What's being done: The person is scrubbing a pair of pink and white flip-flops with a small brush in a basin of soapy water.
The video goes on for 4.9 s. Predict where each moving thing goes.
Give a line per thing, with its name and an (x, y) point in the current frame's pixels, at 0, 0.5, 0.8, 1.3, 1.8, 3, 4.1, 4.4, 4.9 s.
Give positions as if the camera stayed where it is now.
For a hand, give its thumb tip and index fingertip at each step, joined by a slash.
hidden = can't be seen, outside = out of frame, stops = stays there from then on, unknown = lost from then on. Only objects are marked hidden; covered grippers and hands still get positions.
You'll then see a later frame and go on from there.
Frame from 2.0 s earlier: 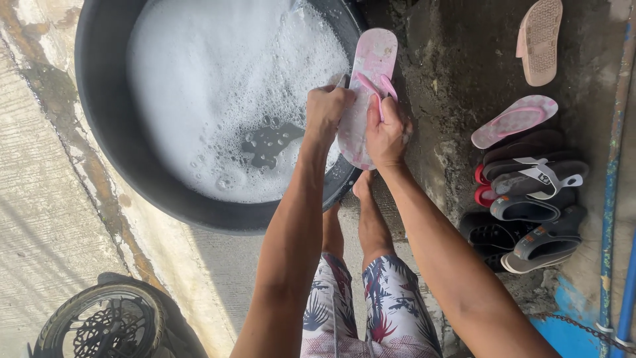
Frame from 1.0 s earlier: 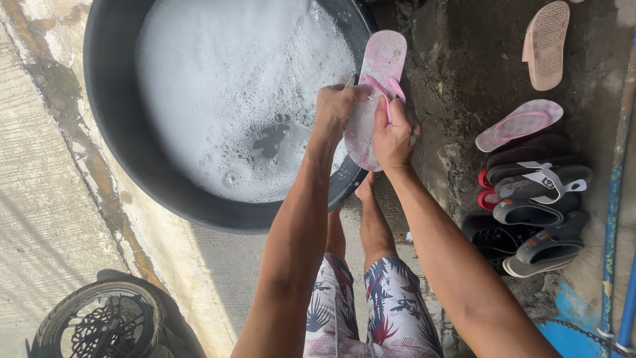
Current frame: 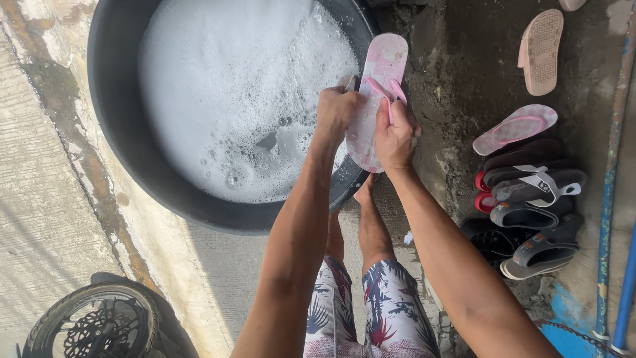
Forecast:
small grey scrub brush: (347, 87) (323, 102) (333, 94) (354, 97) (355, 94) (282, 143) (347, 54) (353, 107) (352, 67)
left hand: (361, 98)/(356, 101) (337, 108)/(339, 103) (368, 102)/(352, 91) (371, 97)/(359, 99) (366, 97)/(359, 99) (300, 131)/(293, 128) (353, 52)/(352, 66) (350, 94)/(351, 105) (353, 62)/(349, 73)
right hand: (383, 100)/(391, 114) (385, 98)/(391, 114) (386, 97)/(393, 114) (387, 99)/(391, 114) (387, 100)/(391, 113) (388, 98)/(395, 113) (385, 106)/(384, 108) (379, 106)/(384, 117) (377, 113)/(375, 114)

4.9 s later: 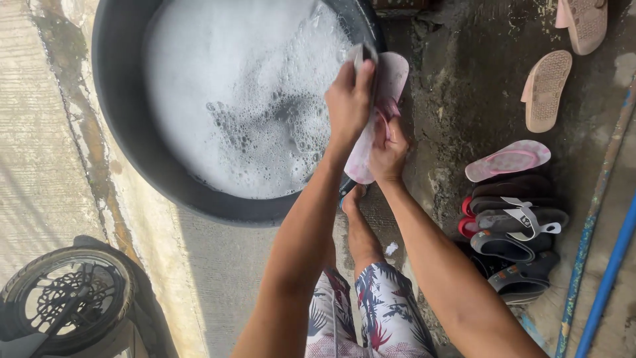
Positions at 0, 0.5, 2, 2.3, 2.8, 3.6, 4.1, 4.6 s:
pink and white flip-flop: (379, 116) (377, 109) (382, 106) (381, 115) (391, 115) (386, 104) (384, 111) (360, 145)
small grey scrub brush: (364, 66) (358, 91) (372, 46) (377, 69) (381, 103) (375, 105) (334, 139) (333, 105)
left hand: (366, 61)/(359, 72) (361, 92)/(357, 104) (375, 45)/(370, 66) (387, 65)/(378, 77) (385, 98)/(375, 105) (381, 108)/(375, 115) (354, 145)/(342, 148) (335, 126)/(334, 107)
right hand: (380, 115)/(377, 116) (378, 114)/(376, 110) (388, 111)/(388, 107) (385, 114)/(386, 115) (394, 114)/(393, 109) (389, 108)/(390, 116) (391, 110)/(411, 95) (358, 176)/(361, 129)

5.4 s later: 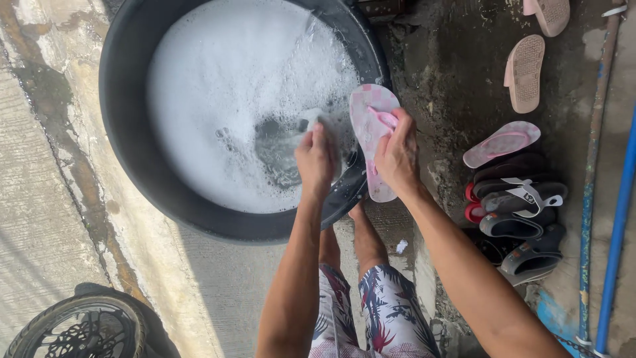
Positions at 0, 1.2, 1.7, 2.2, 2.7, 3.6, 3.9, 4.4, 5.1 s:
small grey scrub brush: (318, 130) (372, 118) (369, 70) (373, 112) (364, 161) (363, 159) (371, 80) (370, 138) (280, 153)
left hand: (317, 123)/(328, 134) (369, 109)/(367, 116) (367, 65)/(364, 80) (368, 107)/(365, 115) (369, 154)/(365, 158) (360, 147)/(357, 138) (371, 76)/(369, 84) (365, 131)/(362, 136) (282, 150)/(290, 157)
right hand: (389, 129)/(397, 109) (392, 118)/(414, 103) (388, 118)/(399, 108) (373, 125)/(395, 111) (385, 122)/(396, 112) (387, 125)/(405, 101) (385, 127)/(407, 103) (385, 128)/(407, 105) (390, 132)/(408, 106)

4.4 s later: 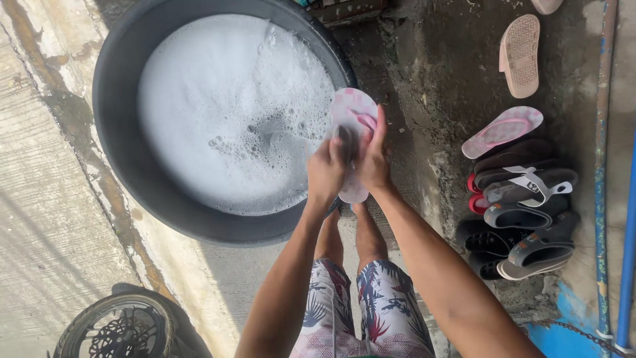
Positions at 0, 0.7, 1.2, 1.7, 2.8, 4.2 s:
small grey scrub brush: (344, 143) (263, 162) (331, 148) (329, 181) (349, 139) (325, 179)
left hand: (336, 137)/(338, 141) (264, 159)/(275, 165) (331, 153)/(339, 161) (321, 178)/(322, 183) (343, 133)/(346, 142) (328, 178)/(331, 175)
right hand: (362, 131)/(382, 107) (364, 136)/(382, 108) (363, 128)/(378, 131) (361, 125)/(369, 127) (365, 128)/(366, 133) (362, 128)/(363, 124)

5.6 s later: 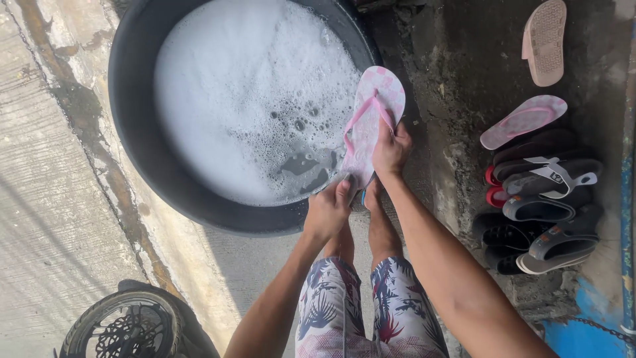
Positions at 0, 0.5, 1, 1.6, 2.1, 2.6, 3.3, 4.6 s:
pink and white flip-flop: (371, 125) (369, 121) (371, 123) (368, 127) (369, 128) (305, 114) (324, 123) (357, 156)
small grey scrub brush: (347, 187) (356, 153) (351, 173) (322, 158) (296, 155) (275, 168) (295, 161) (295, 111)
left hand: (349, 177)/(350, 181) (359, 147)/(359, 147) (351, 172)/(349, 165) (349, 163)/(333, 160) (309, 159)/(304, 155) (276, 163)/(276, 164) (292, 155)/(301, 167) (319, 136)/(319, 128)
right hand: (386, 110)/(381, 114) (384, 116)/(381, 120) (386, 111)/(384, 108) (377, 115)/(405, 103) (373, 140)/(390, 138) (310, 128)/(330, 114) (339, 127)/(333, 137) (367, 178)/(365, 142)

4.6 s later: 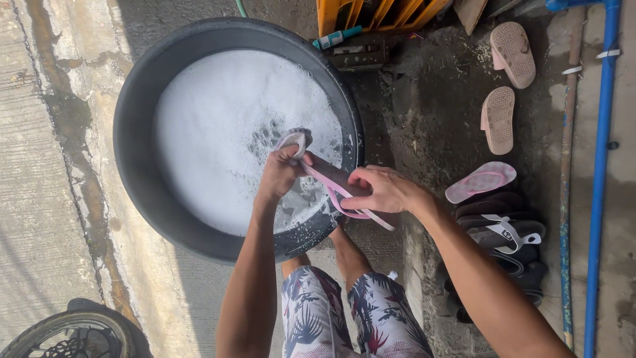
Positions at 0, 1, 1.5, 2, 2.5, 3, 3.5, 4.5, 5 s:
pink and white flip-flop: (343, 189) (351, 204) (348, 218) (340, 200) (340, 200) (343, 187) (356, 192) (357, 206) (357, 193)
small grey scrub brush: (292, 145) (344, 171) (330, 149) (339, 141) (311, 141) (268, 138) (333, 164) (321, 173) (296, 158)
left hand: (310, 169)/(312, 162) (356, 164)/(346, 174) (359, 158)/(339, 164) (344, 138)/(331, 148) (327, 132)/(312, 139) (269, 126)/(264, 134) (332, 155)/(326, 164) (319, 158)/(311, 174) (301, 148)/(295, 159)
right hand: (350, 208)/(350, 178) (344, 187)/(353, 178) (339, 196)/(357, 165) (333, 192)/(341, 170) (333, 193)/(337, 173) (340, 187)/(343, 154) (337, 183)/(342, 183) (340, 188)/(345, 198) (346, 191)/(347, 176)

